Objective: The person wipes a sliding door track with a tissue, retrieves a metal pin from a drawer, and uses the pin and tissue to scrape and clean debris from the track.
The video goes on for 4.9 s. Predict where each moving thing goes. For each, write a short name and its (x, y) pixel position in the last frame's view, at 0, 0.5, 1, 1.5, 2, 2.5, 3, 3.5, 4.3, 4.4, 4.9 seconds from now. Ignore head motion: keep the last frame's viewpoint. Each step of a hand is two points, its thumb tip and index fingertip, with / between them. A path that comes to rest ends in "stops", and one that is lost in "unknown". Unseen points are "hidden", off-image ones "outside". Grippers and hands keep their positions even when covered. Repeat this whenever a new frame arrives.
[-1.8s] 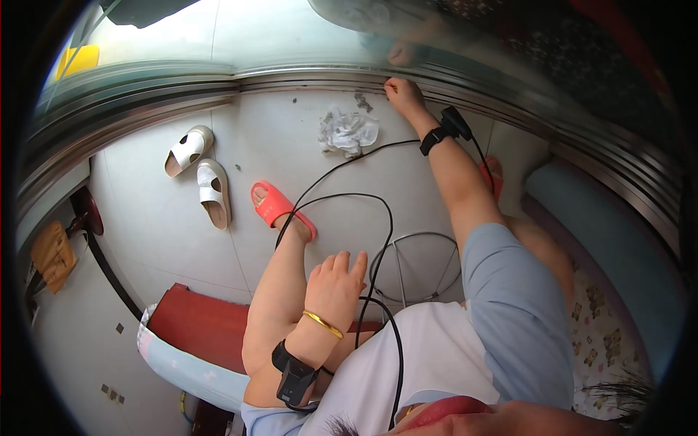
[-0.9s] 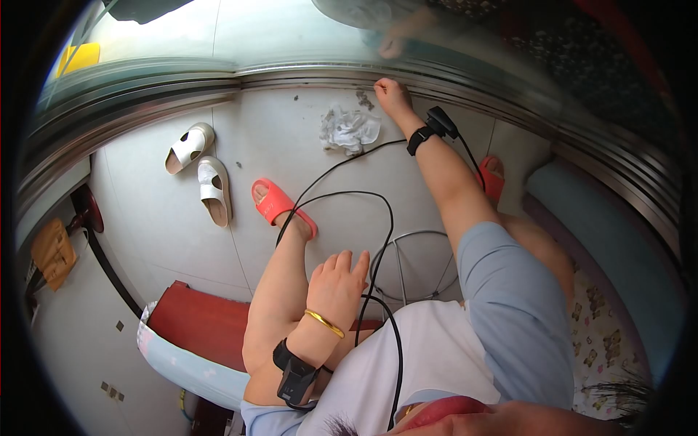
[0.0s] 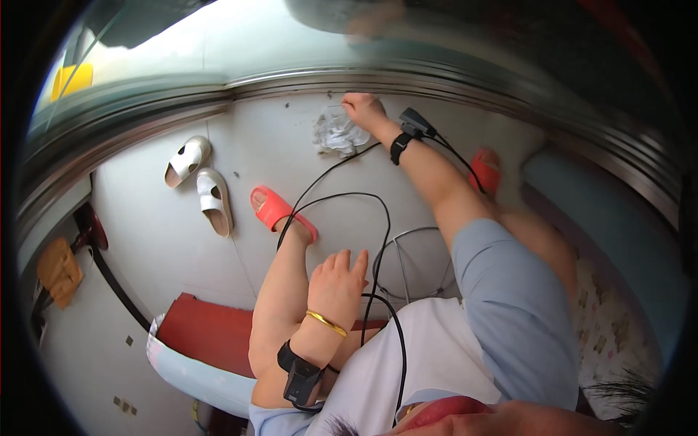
thin metal pin: (338, 105) hidden hidden hidden hidden (470, 89) (425, 83) (372, 77) (249, 83) (254, 81) (327, 74)
left hand: (363, 282)/(366, 252) (394, 273)/(403, 244) (413, 254)/(420, 225) (406, 253)/(415, 224) (403, 261)/(410, 230) (387, 272)/(394, 241) unknown
right hand: (346, 102)/(345, 101) (476, 108)/(474, 111) (547, 123)/(542, 124) (547, 119)/(544, 123) (515, 108)/(513, 109) (469, 93)/(466, 96) (425, 87)/(422, 88) (372, 83)/(372, 85) (251, 88)/(248, 89) (258, 85)/(255, 86) (331, 77)/(327, 77)

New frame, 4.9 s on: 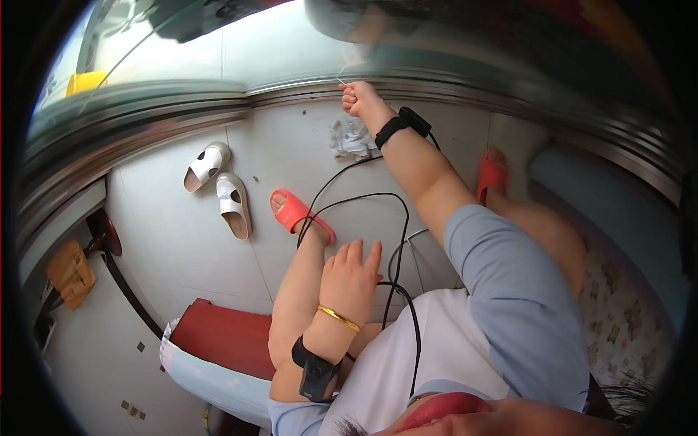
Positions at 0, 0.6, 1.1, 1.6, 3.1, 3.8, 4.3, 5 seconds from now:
crumpled white tissue: (351, 138) (351, 138) (351, 138) (351, 138) (345, 145) (439, 116) (485, 103) (339, 103)
thin metal pin: (341, 82) (429, 87) (427, 106) (385, 116) hidden hidden hidden hidden
left hand: (374, 276)/(377, 243) (420, 255)/(424, 225) (419, 252)/(422, 224) (396, 266)/(400, 237) (324, 238)/(321, 246) (357, 241)/(353, 237) (376, 235)/(374, 230) (338, 250)/(336, 244)
right hand: (345, 85)/(341, 85) (432, 90)/(427, 90) (427, 110)/(426, 110) (395, 116)/(396, 117) (357, 150)/(348, 142) (439, 114)/(442, 111) (482, 98)/(482, 95) (348, 99)/(346, 100)

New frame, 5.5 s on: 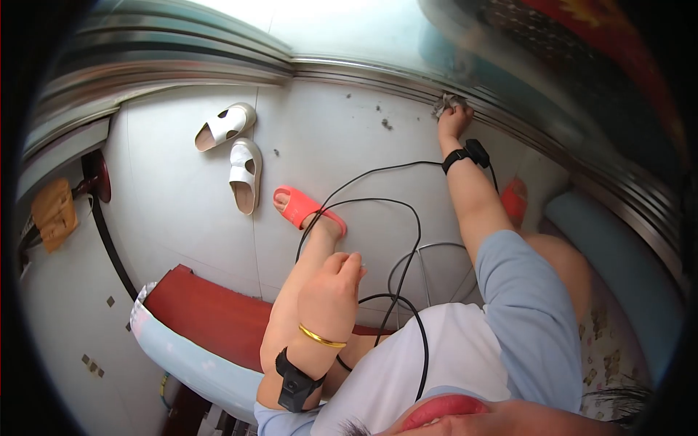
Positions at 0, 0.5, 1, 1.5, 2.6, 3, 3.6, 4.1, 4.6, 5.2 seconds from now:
crumpled white tissue: (447, 105) (338, 84) (267, 141) (358, 112) (376, 120) (353, 110) (326, 104) (400, 120) (504, 171) (424, 119)
thin metal pin: hidden (325, 282) (326, 289) (340, 292) (330, 303) (333, 297) (328, 291) (358, 298) (390, 282) hidden
left hand: (359, 269)/(357, 257) (319, 284)/(316, 268) (322, 295)/(315, 277) (335, 298)/(328, 278) (324, 302)/(319, 283) (326, 298)/(324, 277) (323, 292)/(319, 271) (346, 302)/(348, 286) (385, 285)/(387, 271) (380, 271)/(381, 255)
right hand: (449, 108)/(452, 102) (345, 90)/(340, 86) (274, 163)/(273, 163) (358, 129)/(355, 128) (380, 122)/(378, 117) (359, 104)/(357, 104) (340, 101)/(337, 100) (406, 120)/(406, 115) (507, 174)/(510, 169) (435, 127)/(438, 123)

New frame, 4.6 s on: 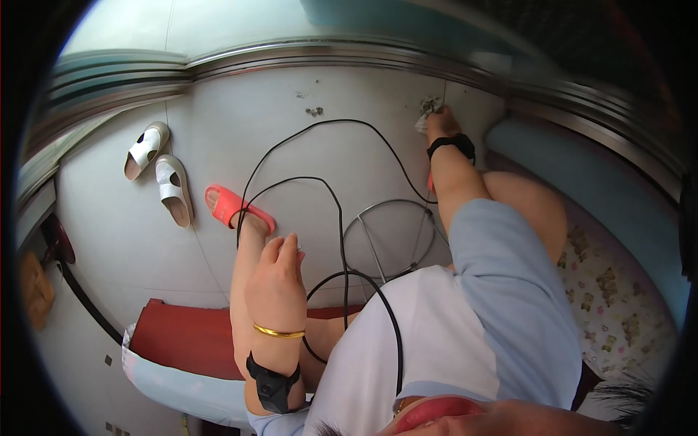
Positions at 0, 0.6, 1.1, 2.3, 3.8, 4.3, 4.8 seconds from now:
crumpled white tissue: (429, 111) (323, 81) (308, 75) (433, 91) (230, 79) (241, 117) (289, 76)
thin metal pin: (300, 250) hidden hidden (289, 211) (256, 277) (241, 290) (270, 285)
left hand: (295, 254)/(293, 239) (288, 240)/(284, 224) (285, 230)/(283, 215) (293, 235)/(291, 216) (249, 283)/(242, 259) (238, 295)/(225, 271) (263, 289)/(257, 269)
right hand: (433, 113)/(435, 109) (336, 86)/(337, 80) (317, 74)/(317, 77) (431, 90)/(429, 93) (238, 83)/(235, 79) (254, 111)/(249, 117) (301, 77)/(293, 79)

